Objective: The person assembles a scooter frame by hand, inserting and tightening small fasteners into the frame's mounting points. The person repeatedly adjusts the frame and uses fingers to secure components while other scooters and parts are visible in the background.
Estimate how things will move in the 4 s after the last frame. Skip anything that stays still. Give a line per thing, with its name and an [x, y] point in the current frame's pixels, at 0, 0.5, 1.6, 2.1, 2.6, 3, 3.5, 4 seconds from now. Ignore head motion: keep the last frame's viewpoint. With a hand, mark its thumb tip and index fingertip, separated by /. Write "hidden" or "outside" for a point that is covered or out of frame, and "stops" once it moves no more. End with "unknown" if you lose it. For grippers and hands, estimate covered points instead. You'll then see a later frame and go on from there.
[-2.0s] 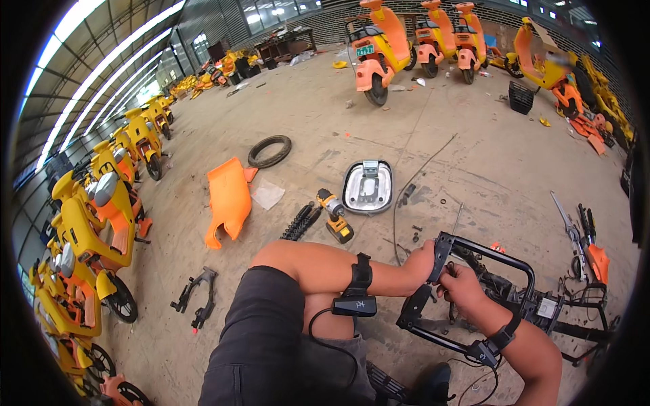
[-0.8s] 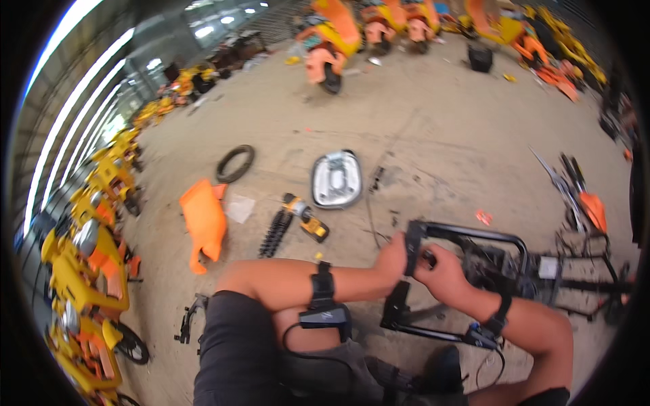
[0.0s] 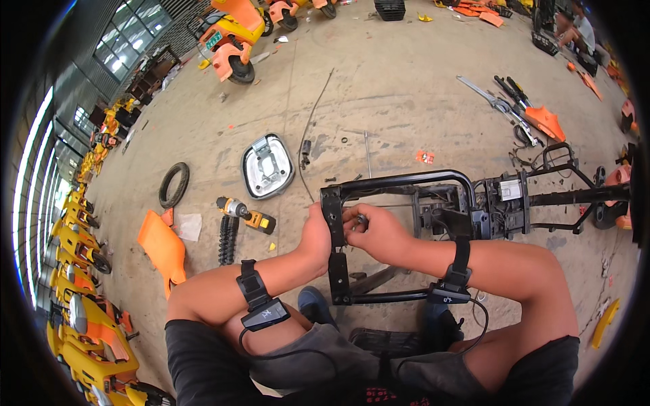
black metal scooter frame: [473, 206] [472, 206] [470, 205] [473, 210] [464, 234] [476, 233] [497, 214] [498, 209]
dark L-shaped hex key: [360, 223] [358, 229] [351, 226] [390, 210] [445, 198] hidden hidden hidden
left hand: [319, 201]/[349, 212] [321, 202]/[348, 213] [315, 204]/[342, 215] [322, 199]/[345, 213] [324, 196]/[319, 192] [335, 199]/[320, 181] [292, 201]/[294, 183] [288, 199]/[293, 188]
right hand: [346, 235]/[345, 223] [345, 238]/[347, 221] [341, 237]/[340, 221] [379, 208]/[374, 223] [431, 201]/[435, 198] [461, 213]/[460, 205] [449, 212]/[447, 203] [444, 213]/[444, 210]

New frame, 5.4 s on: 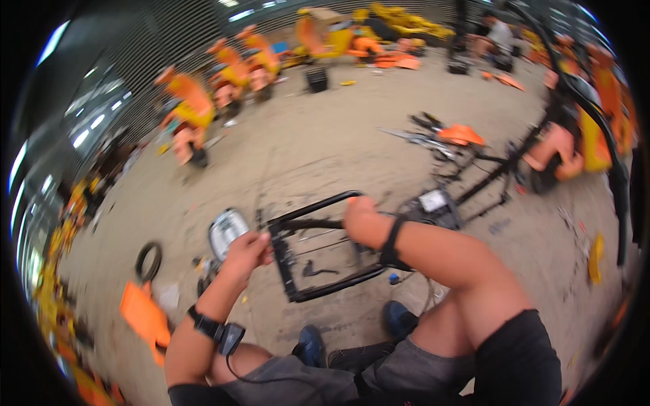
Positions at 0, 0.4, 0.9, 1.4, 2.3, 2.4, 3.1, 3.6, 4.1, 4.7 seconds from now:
black metal scooter frame: [406, 215] [413, 207] [392, 214] [395, 212] [393, 215] [393, 214] [393, 215] [384, 212] [385, 209] [389, 211]
dark L-shaped hex key: hidden hidden hidden [289, 254] [289, 252] [289, 252] [291, 254] [314, 216] [304, 220] [305, 224]
left hand: [265, 235]/[268, 240] [265, 255]/[269, 250] [271, 246]/[273, 254] [263, 241]/[280, 249] [265, 242]/[280, 248] stops
right hand: [364, 231]/[361, 225] [360, 231]/[357, 226] [284, 250]/[304, 269] [286, 260]/[294, 262] [289, 259]/[294, 260] [289, 259]/[293, 260] [290, 261]/[292, 258] [304, 218]/[318, 233] [300, 215]/[316, 238] [304, 226]/[313, 239]

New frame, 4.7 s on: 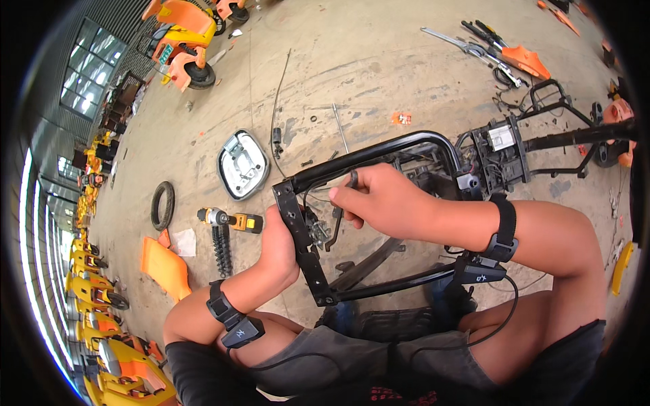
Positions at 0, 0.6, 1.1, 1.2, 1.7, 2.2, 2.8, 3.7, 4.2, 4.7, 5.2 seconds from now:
dark L-shaped hex key: [333, 189] [297, 171] [292, 214] [305, 234] [326, 249] [339, 231] [310, 181] [327, 246] [329, 244] [339, 222] [333, 210]
right hand: [331, 195]/[346, 212] [288, 179]/[308, 188] [291, 228]/[302, 217] [303, 250]/[310, 234] [353, 284]/[342, 274] [354, 261]/[356, 249] [296, 196]/[306, 200] [360, 281]/[345, 269] [362, 280]/[360, 270] [349, 262]/[361, 249] [316, 225]/[325, 221]

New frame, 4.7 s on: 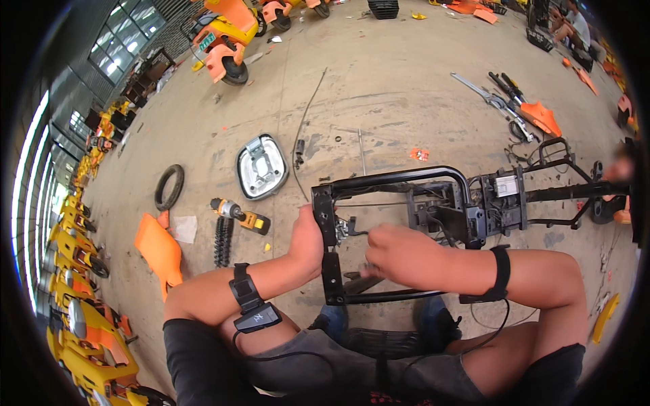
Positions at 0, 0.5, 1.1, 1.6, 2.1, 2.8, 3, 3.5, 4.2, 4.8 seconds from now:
dark L-shaped hex key: [360, 233] [352, 224] [338, 221] [332, 226] [332, 228] [335, 225] [331, 228] [336, 225] hidden hidden
right hand: [363, 269]/[374, 260] [335, 234]/[342, 233] [331, 236]/[337, 239] [328, 239]/[335, 238] [333, 240]/[332, 230] [327, 239]/[336, 237] [329, 242]/[333, 232] [331, 235]/[335, 234] [331, 243]/[332, 231] [331, 242]/[335, 232]

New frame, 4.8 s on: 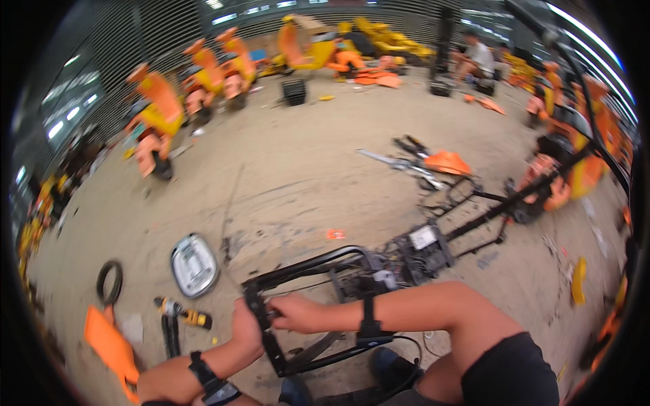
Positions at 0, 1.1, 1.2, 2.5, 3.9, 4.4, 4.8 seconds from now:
dark L-shaped hex key: hidden [279, 303] [280, 302] [288, 288] [284, 294] [277, 272] [260, 264]
right hand: [275, 322]/[277, 314] [275, 317]/[283, 325] [275, 317]/[283, 325] [286, 282]/[301, 301] [280, 273]/[287, 288] [270, 271]/[277, 289] [256, 267]/[265, 288]

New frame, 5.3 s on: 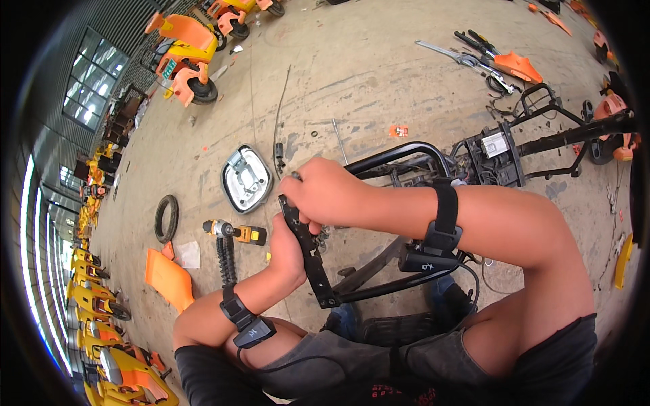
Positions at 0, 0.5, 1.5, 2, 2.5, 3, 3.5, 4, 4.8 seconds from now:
dark L-shaped hex key: [296, 178] [308, 207] [330, 258] [355, 242] [333, 215] [301, 181] [327, 271] [351, 254] [292, 172]
right hand: [287, 183]/[303, 209] [281, 195]/[296, 217] [339, 307]/[345, 287] [345, 263]/[354, 249] [325, 226]/[333, 223] [291, 190]/[306, 215] [316, 277]/[322, 263] [361, 287]/[364, 269] [285, 182]/[300, 197]

